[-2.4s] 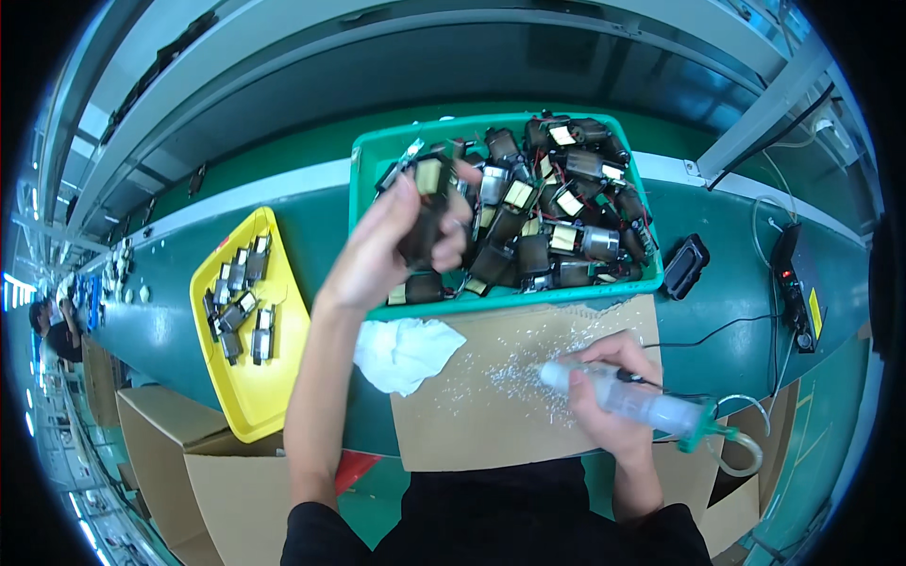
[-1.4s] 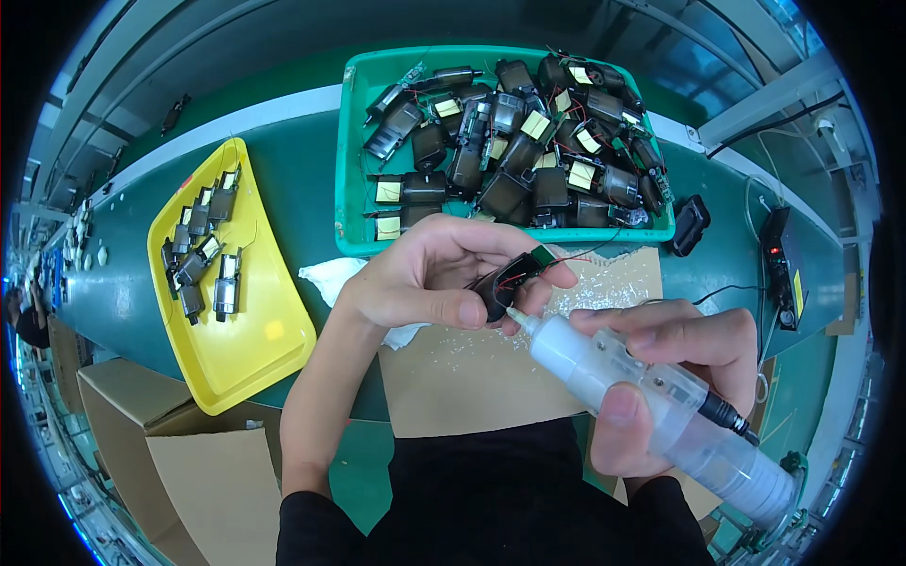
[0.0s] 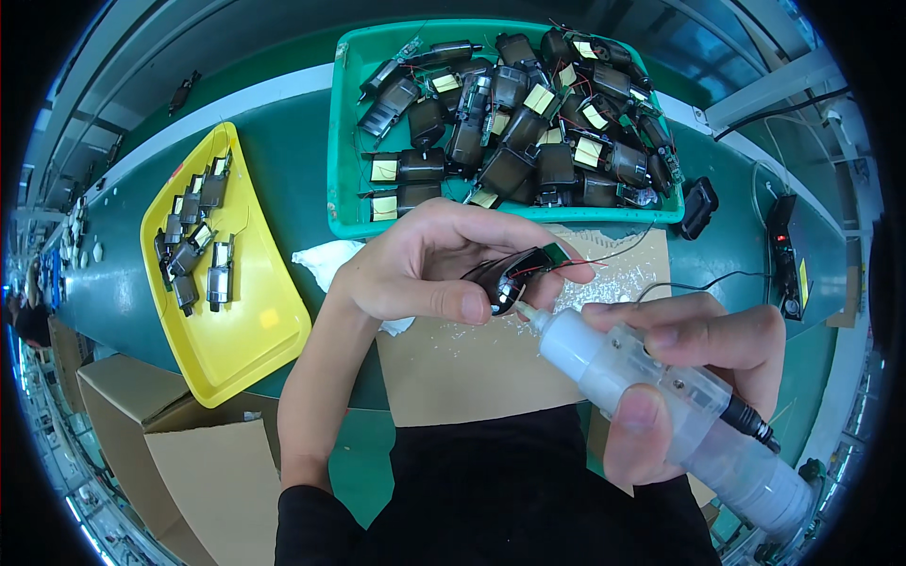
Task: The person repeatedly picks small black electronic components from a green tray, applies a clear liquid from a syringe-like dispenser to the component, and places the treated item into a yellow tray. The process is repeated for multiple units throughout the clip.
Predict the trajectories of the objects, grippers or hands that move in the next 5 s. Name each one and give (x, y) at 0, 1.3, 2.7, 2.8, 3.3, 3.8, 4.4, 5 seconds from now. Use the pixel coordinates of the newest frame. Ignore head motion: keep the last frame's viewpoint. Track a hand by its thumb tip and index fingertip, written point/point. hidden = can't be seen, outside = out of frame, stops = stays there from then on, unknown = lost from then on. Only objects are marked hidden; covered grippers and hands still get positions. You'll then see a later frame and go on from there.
clear syringe glue dispenser: (668, 417) (672, 426) (715, 408) (721, 409) (690, 405) (680, 403) (667, 417) (665, 426)
black component with yellow pad: (510, 277) (514, 285) (211, 231) stops
black component with yellow pad: (428, 122) (428, 122) (478, 133) (486, 159) (521, 265) (530, 264) (528, 267) (528, 279)
left hand: (480, 325)/(551, 245) (478, 336)/(556, 258) (419, 84)/(508, 91) (432, 96)/(533, 104) (507, 274)/(562, 233) (521, 295)/(560, 232) (523, 312)/(558, 229) (507, 332)/(562, 248)
right hand: (620, 399)/(683, 335) (635, 415)/(698, 341) (686, 372)/(717, 323) (700, 380)/(727, 321) (674, 391)/(702, 318) (636, 371)/(686, 318) (609, 382)/(678, 333) (609, 408)/(687, 351)

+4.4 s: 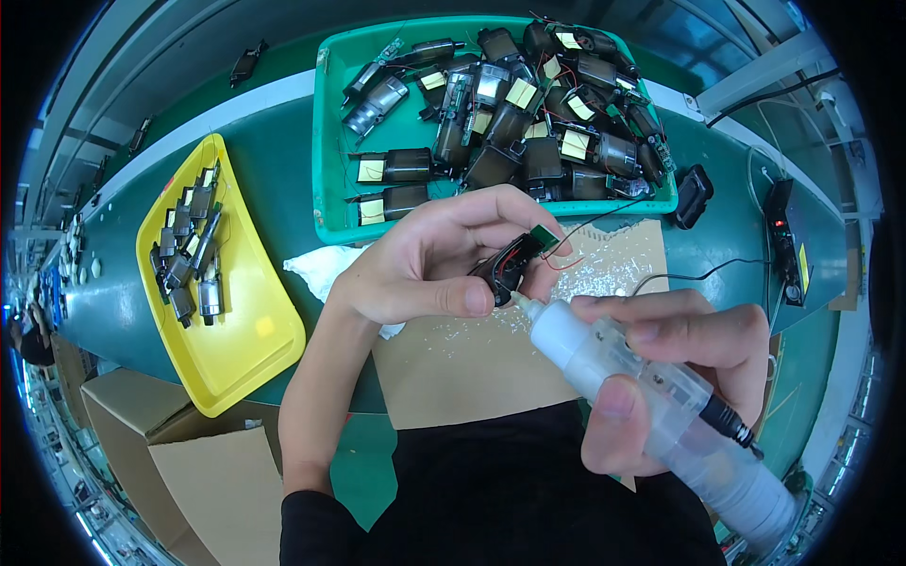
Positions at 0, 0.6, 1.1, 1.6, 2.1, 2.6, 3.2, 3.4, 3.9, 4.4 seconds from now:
clear syringe glue dispenser: (660, 417) (658, 427) (660, 431) (662, 431) (664, 431) (668, 435) (693, 402) (702, 414) (720, 413) (707, 402)
black component with yellow pad: (510, 266) (511, 278) (510, 283) (512, 288) (512, 289) (515, 289) (284, 252) (236, 245) stops
black component with yellow pad: (395, 166) (395, 166) (395, 166) (395, 166) (395, 166) (395, 166) (395, 166) (418, 161) (362, 58) (515, 222)
left hand: (505, 312)/(544, 224) (489, 334)/(547, 244) (484, 342)/(549, 250) (485, 354)/(555, 259) (481, 355)/(554, 261) (483, 350)/(552, 264) (308, 175)/(317, 130) (405, 169)/(426, 133) (322, 78)/(389, 53) (440, 157)/(562, 159)
right hand: (598, 382)/(669, 329) (597, 410)/(679, 347) (597, 421)/(676, 354) (604, 422)/(678, 356) (606, 425)/(684, 355) (622, 427)/(693, 356) (687, 420)/(691, 314) (696, 419)/(696, 317) (690, 410)/(723, 321) (714, 393)/(734, 314)

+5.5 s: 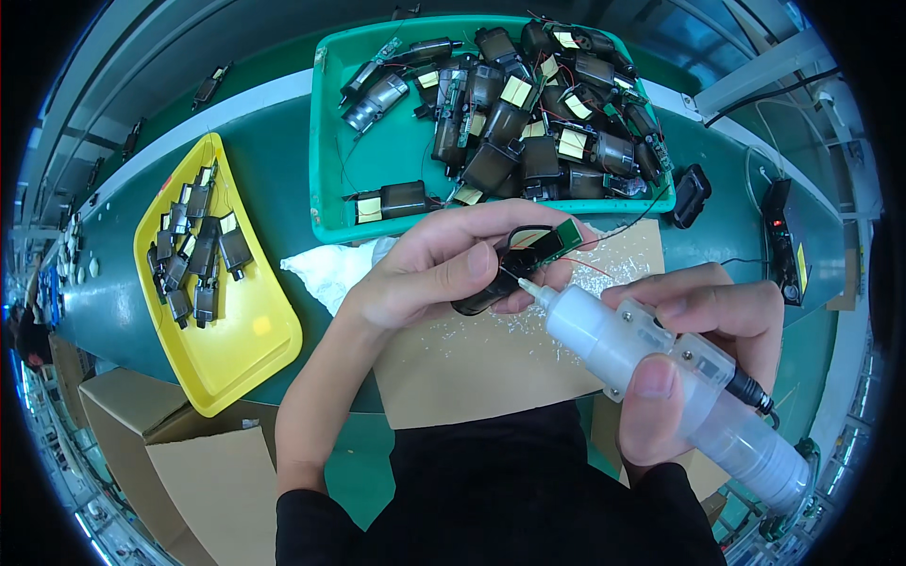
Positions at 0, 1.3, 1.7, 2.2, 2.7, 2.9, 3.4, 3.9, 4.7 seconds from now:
clear syringe glue dispenser: (674, 393) (672, 416) (675, 419) (673, 421) (680, 424) (675, 424) (676, 345) (639, 317) (642, 318)
black component with yellow pad: (512, 267) (529, 280) (531, 284) (527, 286) (531, 287) (525, 288) (191, 251) hidden hidden
black component with yellow pad: (210, 85) (210, 85) (210, 85) (210, 85) (210, 85) (210, 85) (210, 85) (314, 29) outside
black component with yellow pad: (328, 25) (328, 25) (328, 25) (328, 25) (328, 25) (328, 25) (328, 25) (328, 25) outside
left hand: (498, 259)/(557, 222) (496, 295)/(565, 241) (489, 304)/(571, 249) (489, 305)/(566, 259) (487, 309)/(566, 261) (488, 311)/(565, 257) (207, 249)/(194, 181) (308, 48)/(311, 23) outside
right hand: (643, 382)/(688, 303) (624, 408)/(696, 335) (628, 414)/(698, 342) (632, 414)/(697, 341) (646, 414)/(703, 340) (646, 420)/(701, 341) (605, 318)/(626, 295) (584, 300)/(598, 284) (589, 299)/(601, 287)

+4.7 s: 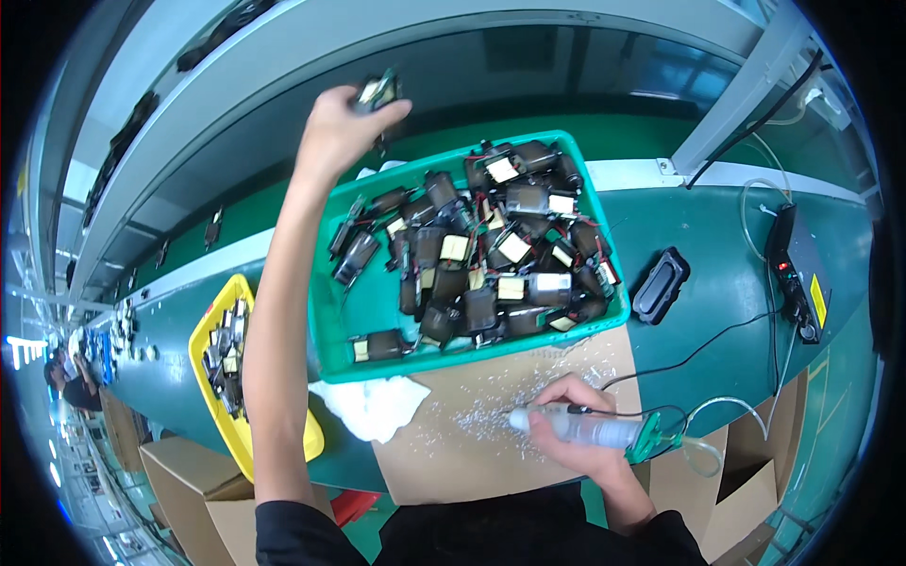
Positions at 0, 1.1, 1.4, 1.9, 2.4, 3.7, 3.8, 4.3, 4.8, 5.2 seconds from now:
clear syringe glue dispenser: (587, 429) (553, 524) (560, 519) (564, 513) (535, 535) (489, 539) stops
black component with yellow pad: (371, 96) (404, 363) (402, 359) (383, 362) (418, 398) (416, 442) stops
black component with yellow pad: (384, 120) (341, 247) stops
left hand: (421, 113)/(388, 109) (402, 351)/(442, 316) (407, 356)/(431, 317) (382, 358)/(420, 308) (378, 378)/(470, 353) (383, 464)/(467, 423) (386, 466)/(467, 424) (386, 469)/(468, 424) (388, 471)/(466, 428) (386, 475)/(467, 433)
right hand: (535, 417)/(550, 405) (517, 505)/(576, 459) (528, 499)/(584, 455) (536, 491)/(586, 449) (503, 526)/(564, 481) (457, 520)/(495, 496) (457, 521)/(496, 497) (452, 522)/(494, 500) (450, 530)/(500, 503) (454, 532)/(501, 504)

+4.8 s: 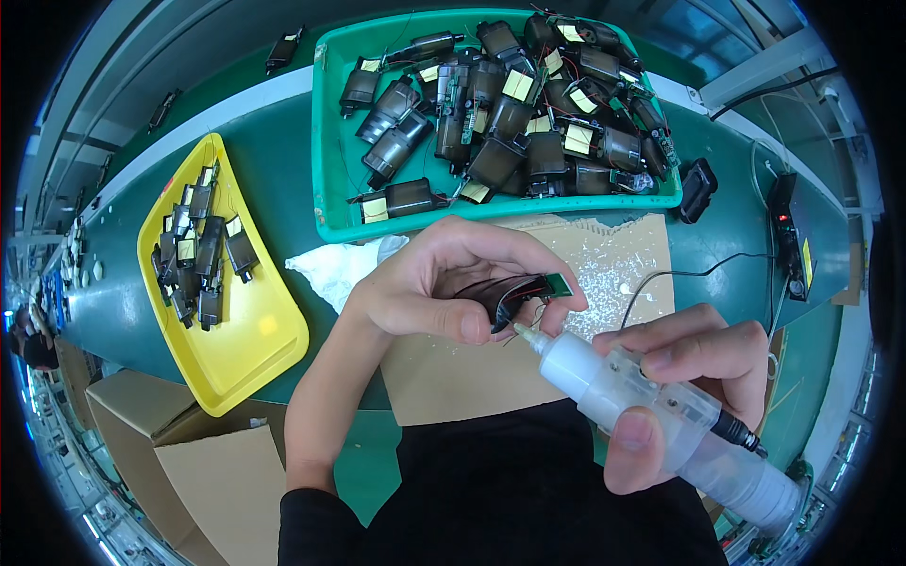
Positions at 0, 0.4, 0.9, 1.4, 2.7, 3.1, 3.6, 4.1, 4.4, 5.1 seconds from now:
clear syringe glue dispenser: (665, 429) (666, 425) (667, 429) (713, 418) (751, 331) (753, 337) (737, 391) (677, 409) (672, 407) (671, 419)
black component with yellow pad: (510, 299) (508, 300) (509, 301) (484, 209) hidden hidden hidden hidden hidden hidden
black component with yellow pad: (283, 51) (283, 51) (283, 51) (283, 51) (353, 23) outside (509, 194) (518, 272) (521, 277) (524, 281)
left hand: (479, 338)/(559, 282) (476, 346)/(561, 289) (475, 344)/(565, 289) (452, 149)/(546, 167) (357, 22)/(336, 17) outside (475, 170)/(548, 144) (482, 291)/(554, 238) (498, 300)/(555, 243) (500, 317)/(561, 251)
right hand: (598, 425)/(672, 357) (600, 428)/(674, 358) (611, 428)/(676, 355) (713, 449)/(759, 351) (751, 296)/(742, 277) (750, 293)/(742, 272) (722, 361)/(743, 308) (625, 395)/(678, 330) (614, 400)/(672, 327) (610, 392)/(669, 337)

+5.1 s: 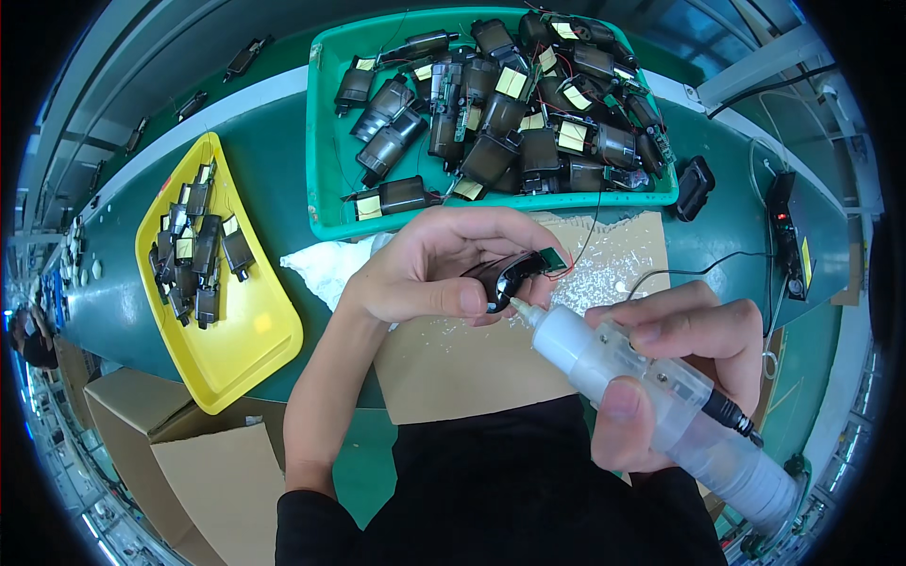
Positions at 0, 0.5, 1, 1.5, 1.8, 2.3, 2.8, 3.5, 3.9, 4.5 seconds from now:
clear syringe glue dispenser: (661, 415) (660, 416) (659, 416) (661, 417) (657, 417) (672, 420) (628, 306) (626, 292) (622, 306) (623, 305)
black component with yellow pad: (512, 277) (509, 282) (505, 291) (506, 292) (506, 292) (507, 269) (241, 311) (220, 343) (220, 343) hidden
black component with yellow pad: (191, 106) (191, 106) (191, 106) (191, 106) (191, 106) (191, 106) (191, 106) (243, 23) (207, 93) hidden
left hand: (486, 312)/(550, 247) (476, 324)/(547, 259) (474, 336)/(549, 265) unknown
right hand: (597, 387)/(658, 331) (606, 397)/(660, 338) (608, 407)/(664, 338) (607, 410)/(665, 338) (610, 411)/(666, 341) (665, 409)/(692, 339) (571, 292)/(588, 281) (569, 287)/(584, 275) (569, 292)/(586, 280) (568, 296)/(584, 286)

